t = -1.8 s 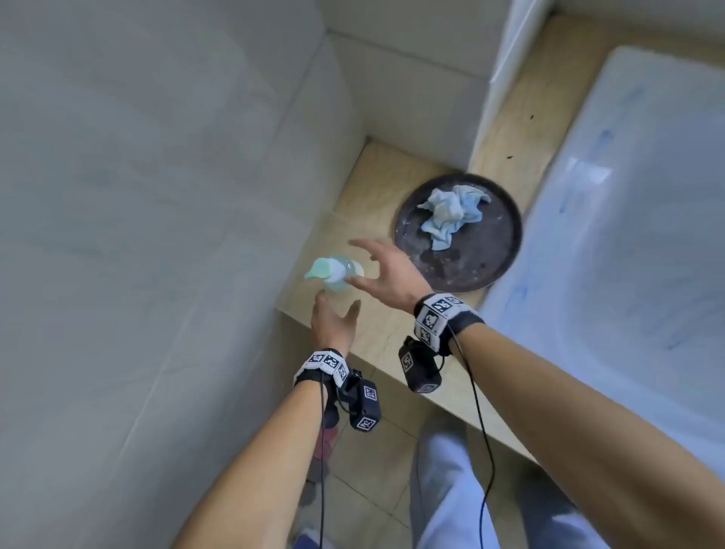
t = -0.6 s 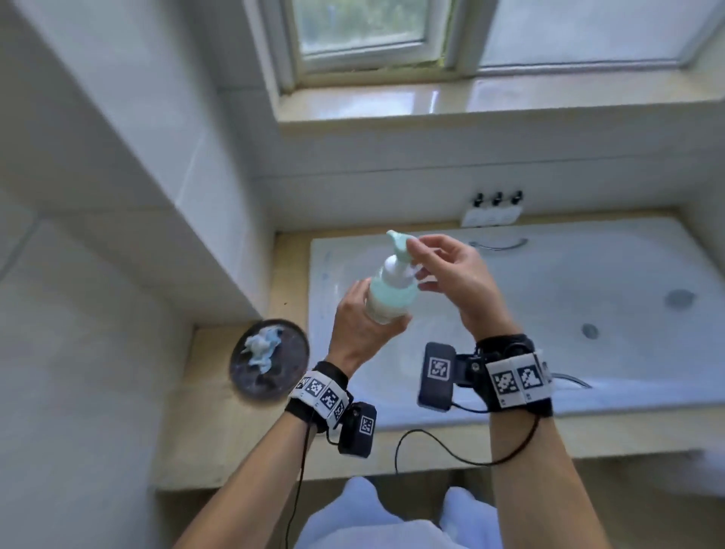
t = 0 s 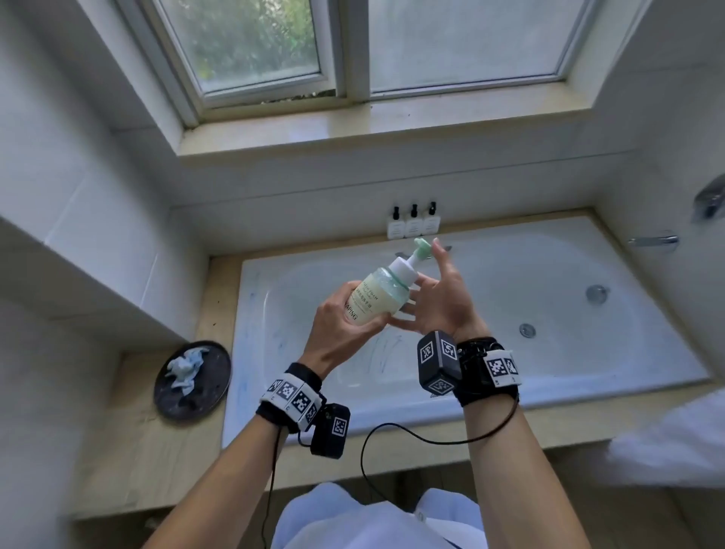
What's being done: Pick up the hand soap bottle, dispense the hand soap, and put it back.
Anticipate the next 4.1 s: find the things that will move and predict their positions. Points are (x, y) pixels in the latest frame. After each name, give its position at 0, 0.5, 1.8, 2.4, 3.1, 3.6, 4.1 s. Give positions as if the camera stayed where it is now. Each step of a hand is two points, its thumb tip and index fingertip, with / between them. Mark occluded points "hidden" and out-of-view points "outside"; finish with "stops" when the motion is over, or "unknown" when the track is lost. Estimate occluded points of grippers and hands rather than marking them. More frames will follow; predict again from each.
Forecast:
green hand soap pump bottle: (383, 290) (394, 264) (401, 236) (413, 234) (410, 261) (377, 281) (239, 348)
left hand: (390, 316)/(370, 291) (396, 284)/(375, 273) (404, 242)/(387, 242) (416, 241)/(397, 243) (420, 270)/(400, 271) (384, 295)/(366, 297) (221, 284)/(206, 292)
right hand: (428, 242)/(388, 271) (441, 228)/(398, 250) (429, 214)/(419, 217) (450, 209)/(432, 213) (442, 235)/(425, 244) (384, 241)/(377, 258) (201, 324)/(222, 326)

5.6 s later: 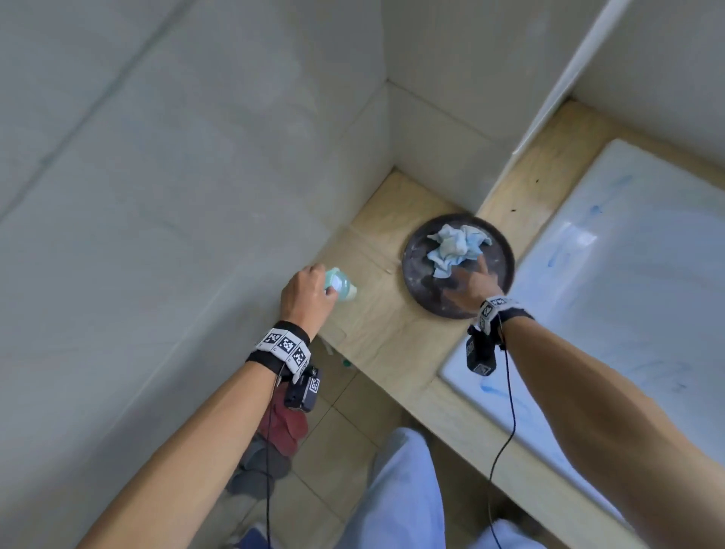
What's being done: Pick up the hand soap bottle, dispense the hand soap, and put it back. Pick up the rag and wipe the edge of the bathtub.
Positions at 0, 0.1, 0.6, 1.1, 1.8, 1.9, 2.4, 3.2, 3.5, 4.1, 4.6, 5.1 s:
light blue rag: (457, 247) (457, 247) (459, 260) (630, 397) (538, 325) (534, 327) (541, 261) (505, 316) (526, 288) (509, 308) (497, 381) (540, 428)
left hand: (330, 289)/(324, 285) (327, 286)/(323, 279) (426, 320)/(431, 307) (471, 387)/(468, 364) (460, 372)/(459, 344) (458, 370)/(460, 343) (455, 373)/(460, 340) (458, 373)/(461, 340) (456, 374)/(461, 340) (461, 374)/(461, 340) (459, 373)/(459, 353) (461, 382)/(456, 359)
right hand: (441, 293)/(445, 269) (442, 271)/(460, 231) (475, 266)/(473, 246) (638, 419)/(656, 411) (534, 338)/(546, 328) (527, 336)/(537, 331) (540, 261)/(550, 260) (507, 326)/(510, 325) (530, 298)/(534, 296) (507, 322)/(512, 318) (486, 394)/(486, 393) (539, 442)/(542, 435)

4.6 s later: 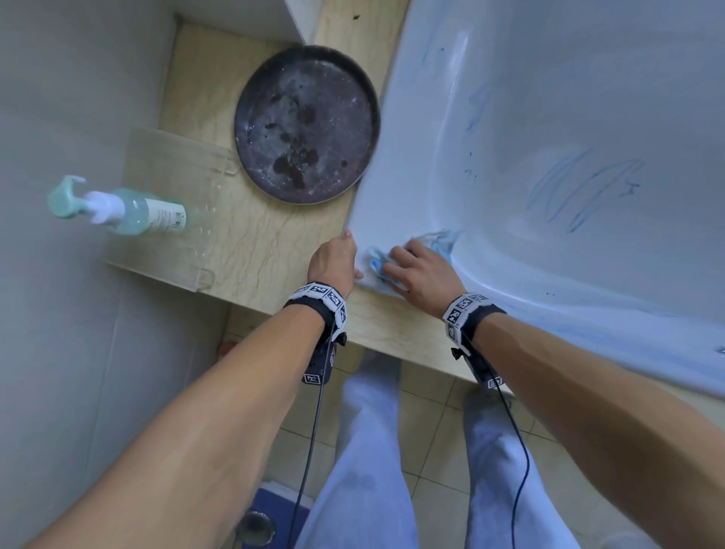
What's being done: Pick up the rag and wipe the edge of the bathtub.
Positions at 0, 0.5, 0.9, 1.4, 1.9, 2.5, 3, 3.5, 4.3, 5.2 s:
light blue rag: (406, 256) (471, 291) (441, 265) (440, 272) (476, 310) (687, 362) (598, 329) (724, 395) (672, 306) (534, 283)
left hand: (352, 265)/(346, 240) (359, 274)/(344, 249) (357, 274)/(342, 245) (358, 273)/(341, 232) (458, 275)/(463, 252) (544, 335)/(551, 326) (541, 339)/(544, 319) (543, 341)/(546, 321) (539, 338)/(543, 315) (537, 321)/(553, 297)
right hand: (390, 275)/(392, 274) (467, 306)/(468, 297) (449, 253)/(456, 249) (416, 283)/(446, 254) (494, 314)/(477, 307) (684, 369)/(708, 346) (603, 349)/(613, 321) outside (684, 318)/(677, 301) (543, 291)/(535, 284)

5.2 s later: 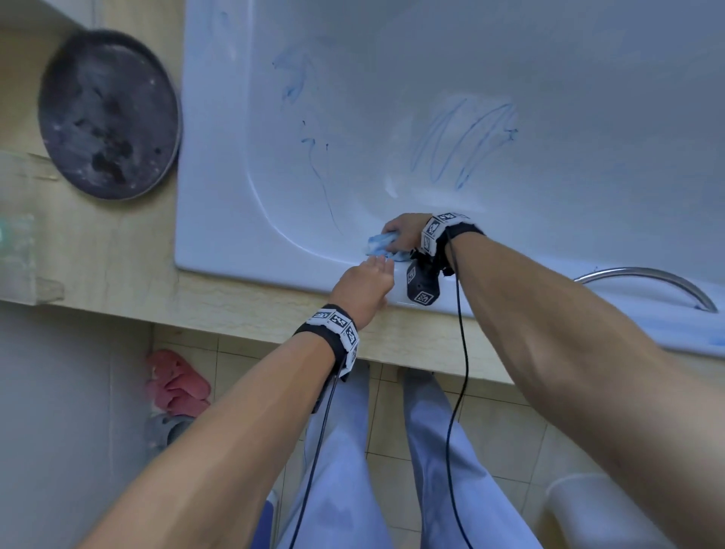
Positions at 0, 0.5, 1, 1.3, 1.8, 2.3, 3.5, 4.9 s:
light blue rag: (384, 246) (460, 248) (687, 228) (657, 264) (531, 245) (557, 240) (367, 240) (382, 254)
left hand: (368, 284)/(386, 256) (376, 285)/(388, 285) (467, 307)/(471, 296) (501, 302)/(513, 300) (509, 303)/(497, 289) (504, 304)/(504, 296) (336, 286)/(279, 243) (353, 294)/(317, 250)
right hand: (390, 252)/(388, 246) (471, 255)/(466, 246) (685, 243)/(700, 223) (657, 265)/(665, 264) (531, 257)/(538, 242) (563, 243)/(568, 248) (376, 250)/(380, 248) (390, 267)/(389, 257)

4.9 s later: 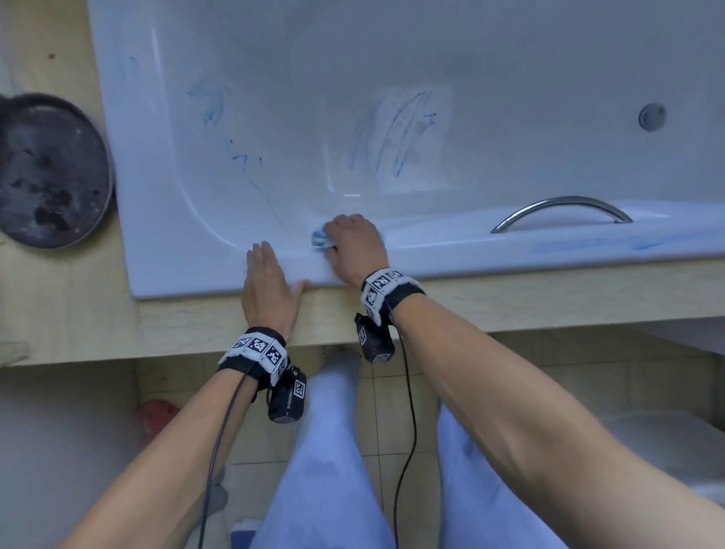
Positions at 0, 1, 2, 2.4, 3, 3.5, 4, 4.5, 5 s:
light blue rag: (323, 238) (322, 255) (631, 223) (573, 239) outside (614, 198) (632, 195) outside (720, 233)
left hand: (305, 282)/(261, 247) (279, 288)/(286, 281) (506, 251)/(505, 248) (501, 261)/(503, 260) (575, 240)/(574, 201) (586, 245)/(595, 213) (619, 262)/(616, 213) (672, 238)/(673, 234) (668, 241)/(665, 235)
right hand: (332, 248)/(331, 240) (337, 269)/(330, 258) (618, 228)/(626, 212) (580, 264)/(570, 244) outside (629, 207)/(613, 208) (648, 198)/(641, 196) outside outside/(718, 236)

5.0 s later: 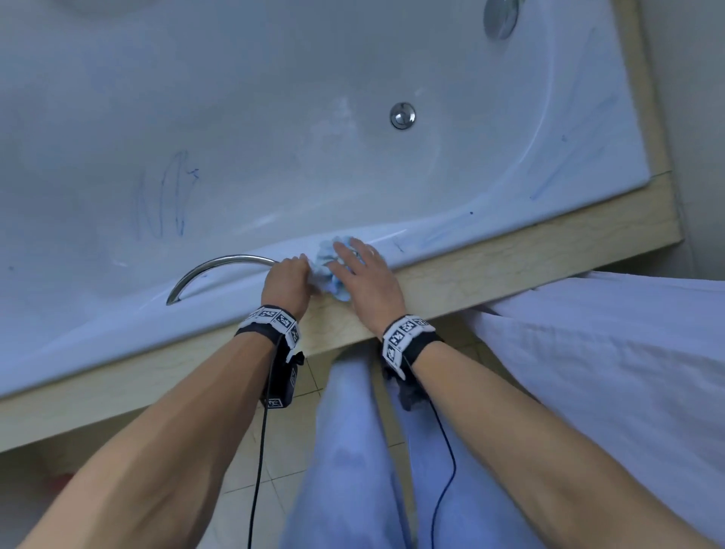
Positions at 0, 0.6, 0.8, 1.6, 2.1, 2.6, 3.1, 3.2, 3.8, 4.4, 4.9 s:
light blue rag: (333, 267) (502, 188) (498, 190) (492, 218) (618, 54) (588, 40) (591, 63) (615, 26) (549, 158) (536, 128) (396, 211)
left hand: (294, 284)/(301, 275) (296, 283)/(302, 280) (345, 282)/(322, 264) (431, 254)/(410, 235) (460, 239)/(457, 225) (458, 239)/(457, 230) (460, 240)/(450, 233) (460, 241)/(450, 232) (454, 239)/(451, 230) (448, 237)/(443, 229) (348, 272)/(307, 268)
right hand: (350, 285)/(336, 268) (516, 208)/(499, 185) (515, 207)/(498, 181) (509, 223)/(491, 218) (635, 63)/(617, 41) (585, 55)/(587, 28) (599, 77)/(588, 58) (619, 34)/(618, 15) (569, 162)/(555, 148) (537, 137)/(539, 113) (393, 209)/(407, 215)

